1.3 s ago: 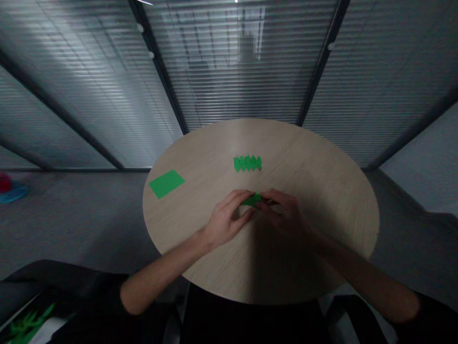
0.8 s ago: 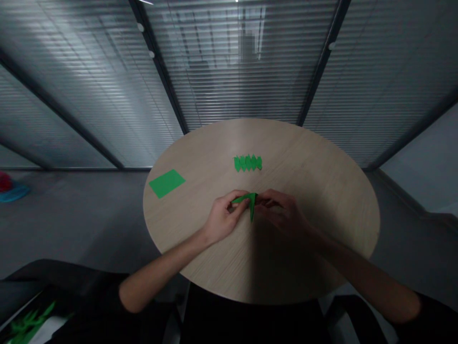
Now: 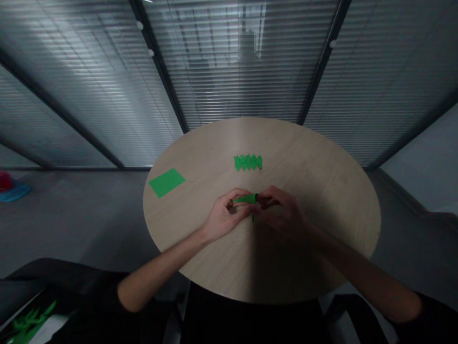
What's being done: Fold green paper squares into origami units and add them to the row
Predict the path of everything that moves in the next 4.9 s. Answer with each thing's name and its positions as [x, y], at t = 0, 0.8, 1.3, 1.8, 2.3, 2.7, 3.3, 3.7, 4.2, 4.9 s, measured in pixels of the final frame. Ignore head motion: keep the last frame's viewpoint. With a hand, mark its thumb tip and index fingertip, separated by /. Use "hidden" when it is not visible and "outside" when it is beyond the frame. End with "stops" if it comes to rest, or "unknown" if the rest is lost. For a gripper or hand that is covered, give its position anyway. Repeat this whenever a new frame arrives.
left hand: [254, 207]/[252, 200] [253, 205]/[252, 203] [249, 202]/[252, 204] [252, 204]/[254, 207] [252, 203]/[253, 203] [259, 214]/[252, 204] [252, 204]/[253, 205] [253, 204]/[250, 208] [254, 198]/[253, 209] [254, 201]/[252, 199]
right hand: [254, 212]/[256, 204] [258, 212]/[255, 204] [257, 209]/[259, 205] [257, 207]/[258, 208] [261, 201]/[257, 204] [259, 207]/[261, 208] [258, 204]/[259, 209] [257, 203]/[260, 208] [261, 204]/[255, 203] [258, 202]/[260, 203]

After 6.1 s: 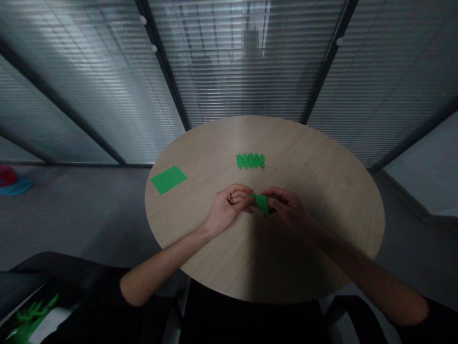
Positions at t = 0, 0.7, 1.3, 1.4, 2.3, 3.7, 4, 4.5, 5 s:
partly folded green origami paper: [262, 204] [260, 202] [259, 201] [258, 200] [258, 203] [259, 210] [258, 209] [256, 211] [254, 209]
left hand: [255, 200]/[252, 194] [254, 198]/[256, 198] [254, 196]/[253, 198] [252, 195]/[252, 197] [255, 197]/[253, 203] stops
right hand: [264, 198]/[261, 200] [260, 201]/[261, 200] [256, 208]/[257, 202] [255, 210]/[256, 205] [261, 196]/[260, 207] [258, 200]/[264, 211] [258, 201]/[269, 214] [258, 204]/[266, 216] [258, 204]/[263, 216]

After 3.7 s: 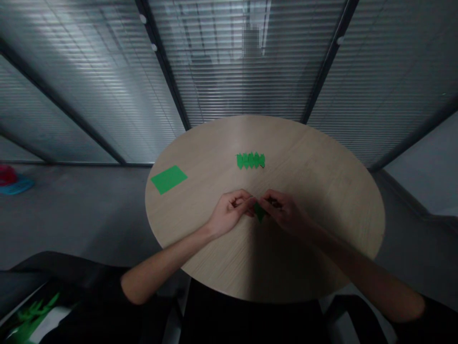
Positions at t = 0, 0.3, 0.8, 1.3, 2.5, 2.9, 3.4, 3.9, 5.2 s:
partly folded green origami paper: [259, 209] [258, 209] [256, 210] [254, 208] [257, 201] [253, 201] [253, 198] [255, 199] [261, 200]
left hand: [257, 200]/[255, 208] [257, 198]/[253, 206] [259, 201]/[254, 208] [255, 196]/[253, 206] [256, 195]/[257, 197] [253, 195]/[252, 201] [250, 193]/[252, 197] [251, 199]/[253, 195] [255, 203]/[254, 196]
right hand: [258, 200]/[264, 211] [258, 201]/[269, 214] [258, 203]/[266, 216] [258, 203]/[263, 216] [261, 193]/[261, 208] [258, 199]/[258, 203] [257, 205]/[258, 196] [264, 200]/[260, 192] [262, 204]/[263, 191]

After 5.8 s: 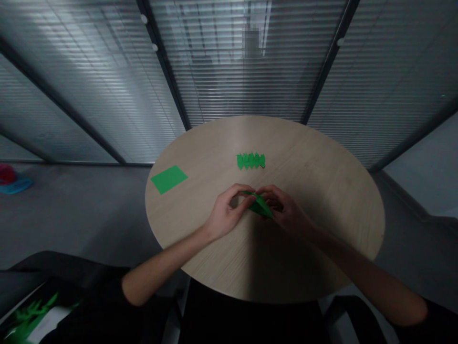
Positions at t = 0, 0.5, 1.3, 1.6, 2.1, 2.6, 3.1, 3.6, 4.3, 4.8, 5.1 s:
left hand: [253, 197]/[254, 194] [254, 199]/[253, 197] [256, 206]/[256, 199] [250, 203]/[256, 201] [253, 203]/[254, 202] [252, 203]/[252, 200] [254, 204]/[251, 202] [255, 203]/[251, 199] [258, 205]/[254, 198] [259, 203]/[260, 198] [259, 205]/[264, 199]
right hand: [261, 211]/[258, 198] [262, 206]/[258, 195] [264, 205]/[262, 200] [266, 201]/[265, 198] [262, 204]/[262, 202] [265, 200]/[265, 200] [266, 198]/[267, 200] [269, 197]/[271, 198] stops

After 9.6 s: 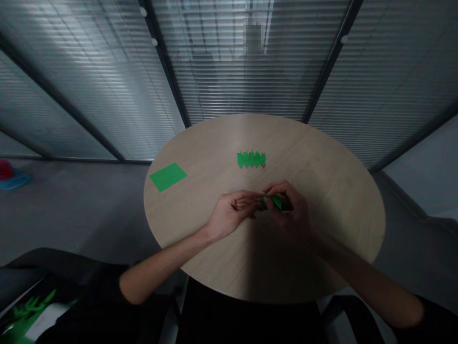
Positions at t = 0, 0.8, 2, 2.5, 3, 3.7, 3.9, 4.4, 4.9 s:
partly folded green origami paper: [268, 201] [264, 199] [260, 201] [257, 198] [258, 199] [262, 196] [265, 196] stops
left hand: [261, 205]/[263, 198] [261, 204]/[258, 201] [257, 203]/[256, 206] [254, 203]/[253, 203] [254, 202]/[255, 203] [259, 204]/[256, 207] [259, 203]/[260, 207] [257, 201]/[264, 201] [255, 200]/[260, 208]
right hand: [266, 201]/[269, 198] [266, 204]/[265, 202] [265, 210]/[262, 203] [265, 205]/[263, 202] [264, 209]/[261, 203] [265, 204]/[264, 200] [268, 201]/[267, 201] [269, 198]/[270, 199] [272, 195]/[273, 195]

